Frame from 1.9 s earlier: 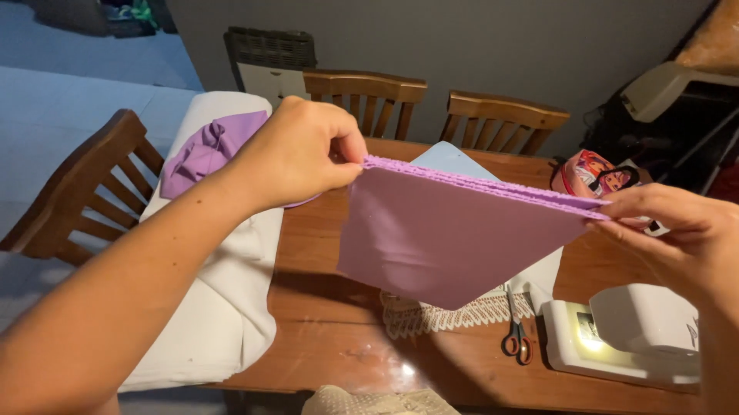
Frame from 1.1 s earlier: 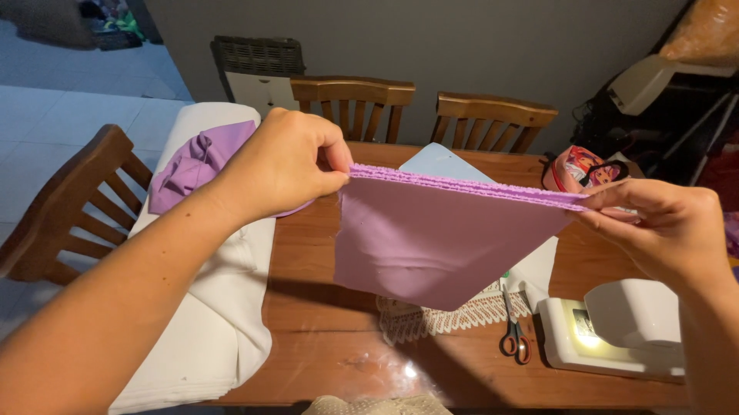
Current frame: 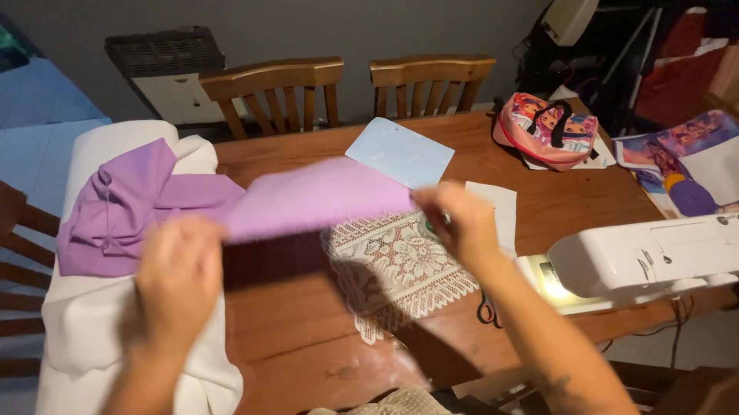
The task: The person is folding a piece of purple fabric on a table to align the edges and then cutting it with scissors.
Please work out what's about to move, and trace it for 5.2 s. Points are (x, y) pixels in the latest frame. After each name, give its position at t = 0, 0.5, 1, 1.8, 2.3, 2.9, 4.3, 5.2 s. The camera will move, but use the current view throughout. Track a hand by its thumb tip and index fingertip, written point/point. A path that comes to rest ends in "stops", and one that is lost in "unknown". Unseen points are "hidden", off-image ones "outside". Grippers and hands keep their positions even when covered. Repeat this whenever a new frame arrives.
folded purple fabric: (318, 198) (328, 271) (325, 273) (322, 275) (317, 264) (325, 274) (338, 291) (338, 303)
black and red handled scissors: (486, 304) (486, 304) (486, 304) (486, 304) (486, 304) (486, 290) (388, 414) (377, 414)
left hand: (205, 235)/(220, 230) (296, 365)/(300, 358) (347, 283)/(340, 261) (291, 243)/(273, 223) (346, 283)/(335, 256) (377, 334)/(379, 302) (381, 350)/(383, 321) (380, 374)/(382, 340)
right hand: (437, 209)/(417, 202) (394, 326)/(396, 326) (361, 289)/(355, 267) (339, 227)/(351, 206) (351, 275)/(355, 252) (494, 311)/(503, 307) outside outside

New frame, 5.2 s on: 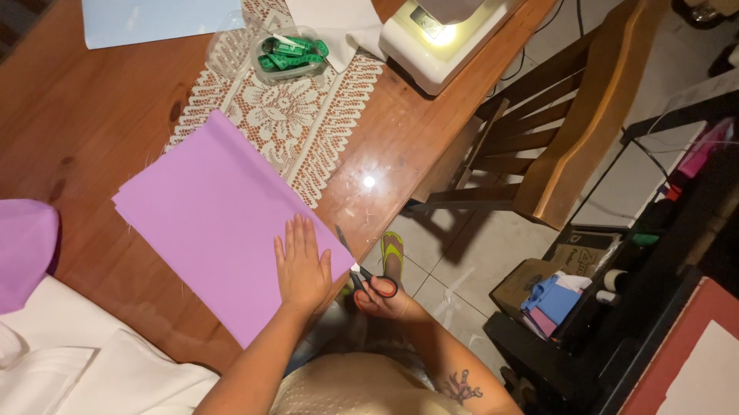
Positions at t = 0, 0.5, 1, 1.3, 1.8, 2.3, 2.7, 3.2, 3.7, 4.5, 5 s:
folded purple fabric: (231, 225) (242, 238) (242, 241) (244, 239) (253, 249) (258, 259) (262, 270) (265, 272) (269, 281) (268, 287) (271, 288)
black and red handled scissors: (360, 272) (364, 279) (362, 281) (363, 275) (361, 278) (359, 283) stops
left hand: (328, 250)/(308, 221) (337, 266)/(319, 236) (313, 227)/(291, 200) (316, 228)/(295, 202) (327, 240)/(305, 211) (333, 253)/(313, 225) (315, 228)/(295, 202) (319, 234)/(300, 207) (331, 250)/(313, 221) (320, 231)/(302, 202) (329, 241)/(312, 211)
right hand: (372, 278)/(366, 293) (366, 296)/(356, 298) (367, 287)/(362, 314) (365, 279)/(362, 304) (368, 276)/(354, 286) (371, 272)/(344, 287) (397, 259)/(367, 279) (400, 265)/(367, 292) (366, 293)/(360, 315) (364, 291)/(355, 315) (395, 276)/(363, 306)

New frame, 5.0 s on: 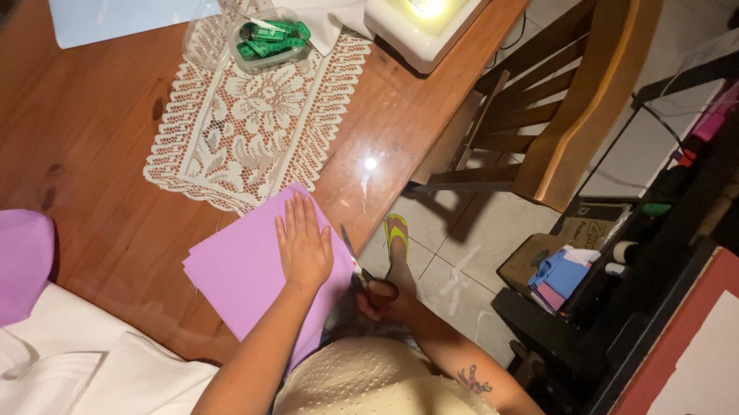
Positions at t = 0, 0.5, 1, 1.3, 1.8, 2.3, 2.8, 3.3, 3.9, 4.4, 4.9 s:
folded purple fabric: (271, 279) (280, 283) (286, 290) (286, 290) (290, 294) (267, 265) (235, 236) (220, 243) (217, 217) (224, 220) (231, 218)
black and red handled scissors: (360, 273) (361, 270) (365, 267) (365, 273) (366, 256) (381, 234) (407, 251) (401, 239) (394, 253) (389, 248) (373, 248)
left hand: (327, 228)/(308, 199) (342, 242)/(323, 212) (361, 259)/(334, 221) (365, 272)/(337, 226) (368, 294)/(349, 240) (308, 210)/(281, 185) (174, 203)/(148, 200) (239, 204)/(218, 184) (271, 201)/(244, 187) (296, 204)/(271, 184) (307, 210)/(284, 189)
right hand: (397, 260)/(366, 291) (393, 253)/(358, 295) (376, 273)/(359, 296) (380, 272)/(368, 292) (376, 253)/(358, 275) (377, 255)/(385, 281) (401, 281)/(412, 287) (395, 262)/(407, 264) (407, 267)/(413, 283) (398, 254)/(416, 280) (383, 247)/(393, 277)

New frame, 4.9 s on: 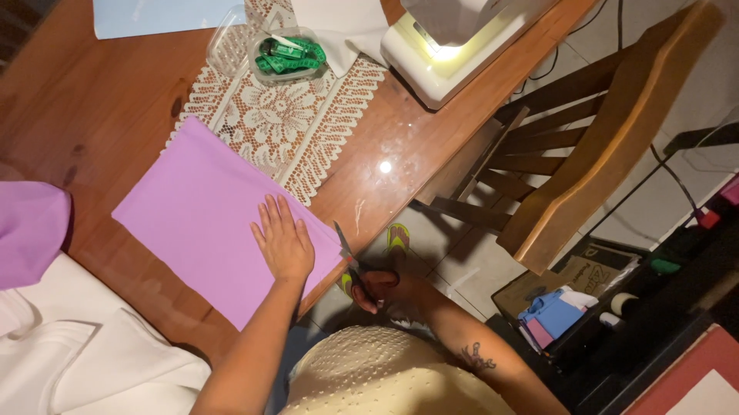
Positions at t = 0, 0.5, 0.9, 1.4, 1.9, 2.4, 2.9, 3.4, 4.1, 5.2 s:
folded purple fabric: (225, 221) (235, 224) (242, 226) (253, 229) (262, 234) (264, 235) (269, 239) (272, 240) (277, 246) (282, 255)
left hand: (299, 222)/(280, 199) (311, 230)/(294, 205) (319, 236)/(303, 209) (331, 243)/(316, 216) (342, 252)/(327, 225) (318, 224)/(300, 196) (328, 235)/(311, 208) (338, 244)/(322, 216) (326, 219)/(313, 192) (342, 240)/(328, 210)

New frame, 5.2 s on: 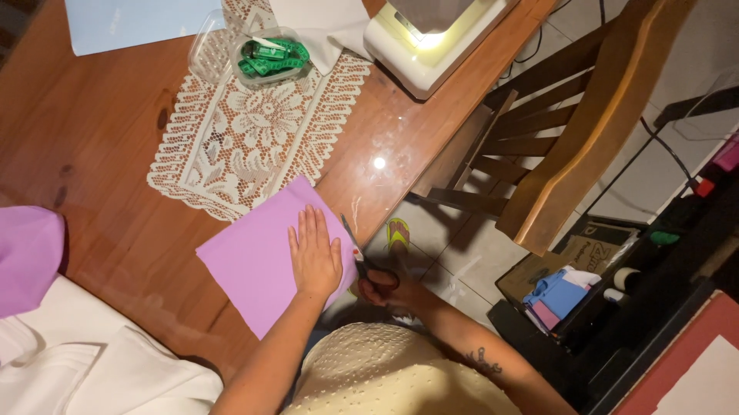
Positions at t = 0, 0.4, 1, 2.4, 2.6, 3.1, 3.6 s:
folded purple fabric: (277, 259) (280, 262) (285, 272) (284, 282) (261, 268) (233, 238) (229, 238)
black and red handled scissors: (361, 261) (361, 258) (363, 259) (359, 220) (364, 212) (373, 209) (357, 205)
left hand: (337, 240)/(320, 211) (343, 245)/(324, 216) (358, 267)/(334, 227) (359, 294)/(348, 252) (320, 242)/(291, 206) (249, 172)/(217, 149) (341, 259)/(323, 236)
right hand: (368, 268)/(369, 290) (369, 262)/(364, 286) (370, 263)/(367, 291) (360, 242)/(374, 254) (355, 232)/(371, 235) (390, 227)/(391, 205) (373, 222)/(368, 203)

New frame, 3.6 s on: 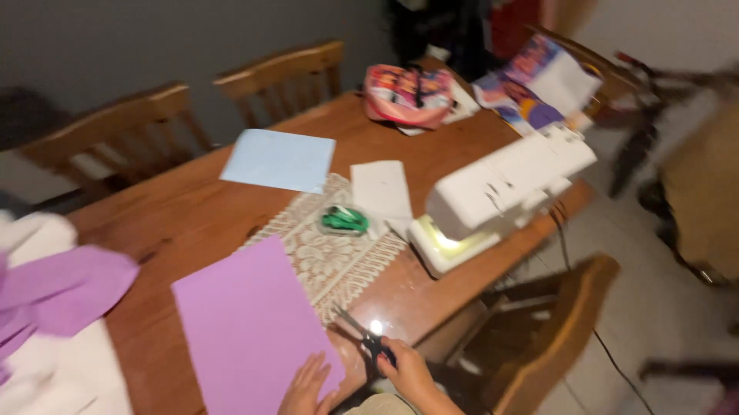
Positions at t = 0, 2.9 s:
left hand: (338, 389)/(330, 361) outside/(478, 369)
right hand: (378, 359)/(379, 342) outside

